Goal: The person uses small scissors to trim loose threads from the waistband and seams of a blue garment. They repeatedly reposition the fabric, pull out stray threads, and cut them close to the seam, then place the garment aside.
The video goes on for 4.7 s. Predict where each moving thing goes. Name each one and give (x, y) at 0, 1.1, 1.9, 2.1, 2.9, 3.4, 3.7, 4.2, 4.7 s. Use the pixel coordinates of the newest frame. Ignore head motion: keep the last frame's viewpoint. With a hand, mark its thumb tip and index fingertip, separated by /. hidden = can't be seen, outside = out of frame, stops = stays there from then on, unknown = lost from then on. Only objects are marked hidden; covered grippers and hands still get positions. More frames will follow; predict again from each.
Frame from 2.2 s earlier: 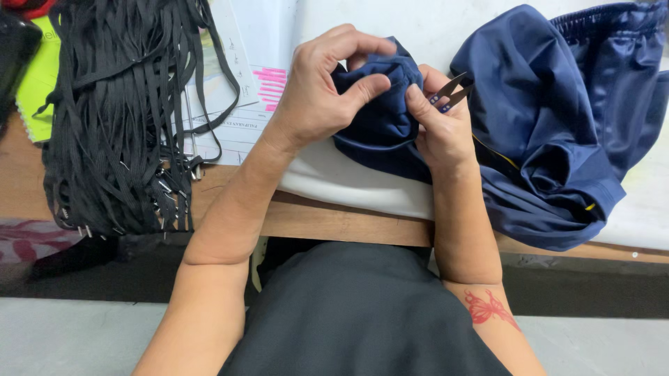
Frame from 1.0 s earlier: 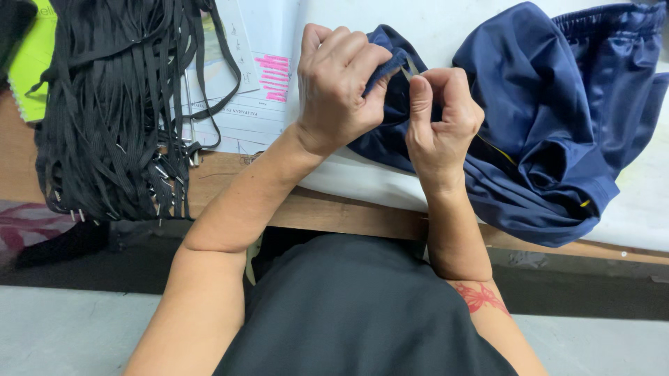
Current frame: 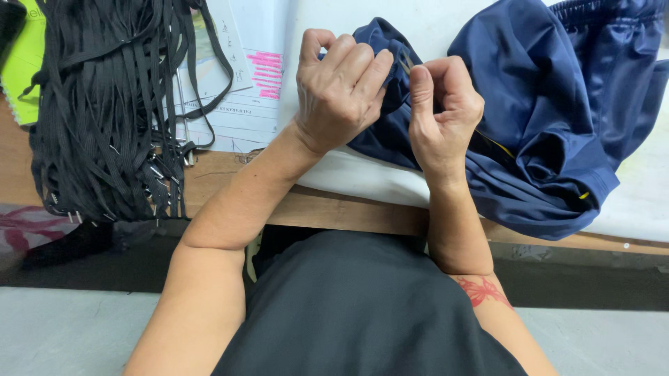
small blue-handled thread scissors: (409, 67) (454, 75) (454, 50) (421, 62) (510, 133) (547, 163) (642, 201) (533, 157) (506, 166)
navy track pants with yellow piping: (523, 127) (531, 139) (528, 128) (525, 128) (487, 118) (473, 109) (495, 109) (473, 88) (504, 103)
left hand: (377, 73)/(385, 52) (386, 99)/(391, 32) (375, 67)/(391, 17) (380, 69)/(390, 18) (241, 10)/outside (446, 74)/(502, 49) outside (536, 144)/(566, 95) (521, 111)/(528, 81)
right hand: (415, 66)/(417, 83) (433, 51)/(433, 70) (439, 41)/(455, 43) (425, 56)/(429, 65) (580, 37)/(569, 44) (529, 159)/(564, 151) (602, 182)/(588, 184) (511, 146)/(503, 154) (478, 153)/(517, 147)

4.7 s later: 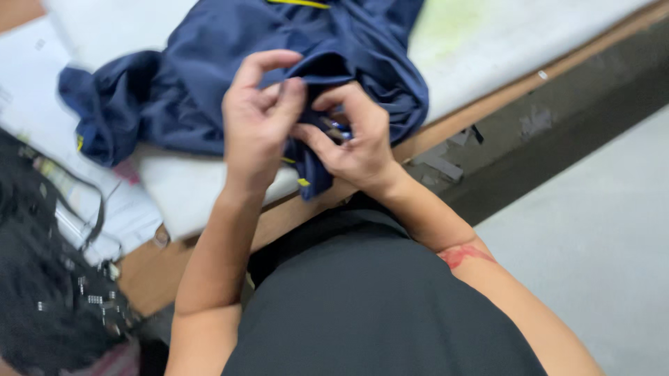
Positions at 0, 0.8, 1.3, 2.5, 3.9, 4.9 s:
small blue-handled thread scissors: (334, 126) (420, 80) (446, 57) (426, 88) (345, 117) (371, 78)
navy track pants with yellow piping: (282, 84) (287, 81) (293, 86) (280, 94) (260, 93) (269, 95)
left hand: (300, 80)/(286, 53) (301, 49)/(297, 60) (302, 76)/(282, 8) (326, 130)/(259, 49) (304, 115)/(294, 96) (315, 117)/(304, 94)
right hand: (306, 132)/(326, 106) (392, 58)/(395, 65) (432, 60)/(406, 70) (405, 69)/(389, 85) (310, 103)/(324, 108) (337, 86)/(343, 85)

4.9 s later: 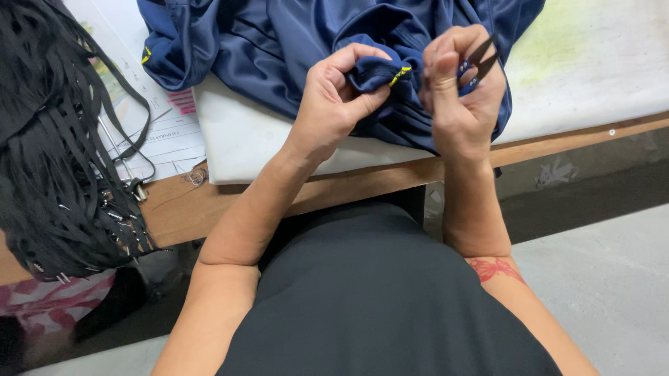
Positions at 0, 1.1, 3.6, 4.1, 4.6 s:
small blue-handled thread scissors: (474, 65) (485, 42) (589, 96) (626, 85) (534, 104)
navy track pants with yellow piping: (340, 57) (342, 58) outside outside hidden
left hand: (393, 90)/(392, 63) (383, 123)/(388, 108) unknown
right hand: (437, 61)/(438, 64) (479, 51)/(473, 60) (569, 74)/(566, 80) (619, 80)/(593, 47) (490, 85)/(498, 84)

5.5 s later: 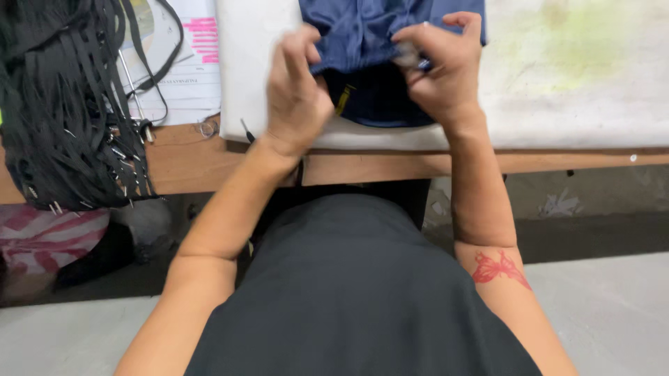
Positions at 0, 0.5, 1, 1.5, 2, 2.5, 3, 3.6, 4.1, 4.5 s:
small blue-handled thread scissors: (416, 61) outside outside outside (412, 52) outside (388, 18) outside outside (387, 20)
navy track pants with yellow piping and black drawstring: (382, 57) (376, 19) (373, 34) (397, 30) (401, 19) (390, 10) (392, 4) (394, 15) (387, 14) outside
left hand: (316, 74)/(314, 25) (318, 14)/outside (314, 19)/outside (336, 62)/outside (373, 53)/outside (359, 28)/outside (363, 28)/outside (357, 22)/outside (352, 23)/outside (356, 23)/outside
right hand: (412, 54)/(403, 42) outside outside/(456, 15) outside (382, 40)/(386, 29) outside (379, 18)/(403, 20) outside outside (385, 19)/(394, 35)

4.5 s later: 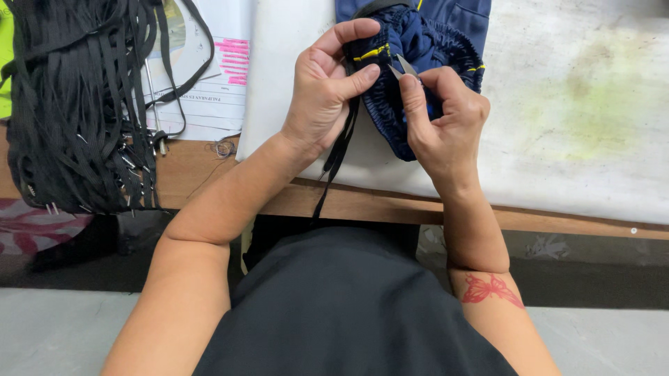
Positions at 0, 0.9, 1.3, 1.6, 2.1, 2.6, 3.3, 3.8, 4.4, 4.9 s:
small blue-handled thread scissors: (410, 75) (501, 81) (525, 102) (534, 116) (522, 124) (519, 116) (519, 116) (514, 113) (566, 163) (542, 102)
navy track pants with yellow piping and black drawstring: (418, 57) (417, 80) (419, 86) (407, 94) (401, 107) (431, 96) (421, 94) (414, 97) (434, 66) (455, 36)
left hand: (380, 72)/(375, 27) (372, 69)/(370, 48) (341, 63)/(348, 44) (278, 82)/(275, 70) (291, 113)/(285, 99) (360, 87)/(369, 35) (338, 96)/(351, 46) (412, 181)/(399, 162) (457, 97)/(460, 99) (482, 68)/(489, 70)
right hand: (408, 75)/(415, 89) (481, 70)/(486, 72) (510, 105)/(505, 110) (521, 125)/(515, 138) (515, 134)/(514, 143) (511, 125)/(511, 126) (508, 128)/(511, 127) (504, 123)/(507, 126) (537, 119)/(553, 117) (494, 83)/(518, 72)

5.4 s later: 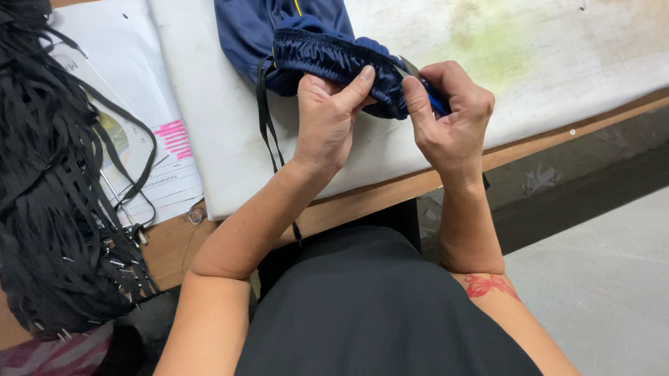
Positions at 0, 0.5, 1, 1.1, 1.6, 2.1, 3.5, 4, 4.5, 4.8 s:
small blue-handled thread scissors: (420, 81) (429, 78) (413, 86) (414, 87) (415, 90) (414, 86) (446, 79) (395, 91) (406, 90) (389, 90)
left hand: (371, 67)/(377, 73) (377, 74)/(381, 78) (375, 78)/(381, 77) (376, 78)/(382, 79) (381, 80)/(386, 79) (382, 78)/(388, 73) (370, 91)/(364, 71) (373, 89)/(368, 78) (375, 90)/(366, 76) (356, 115)/(339, 82)
right hand: (409, 76)/(418, 83) (417, 74)/(420, 82) (407, 85)/(410, 91) (408, 85)/(410, 92) (407, 90)/(414, 94) (410, 86)/(413, 90) (430, 85)/(432, 81) (395, 86)/(398, 100) (377, 89)/(388, 76) (369, 89)/(377, 85)

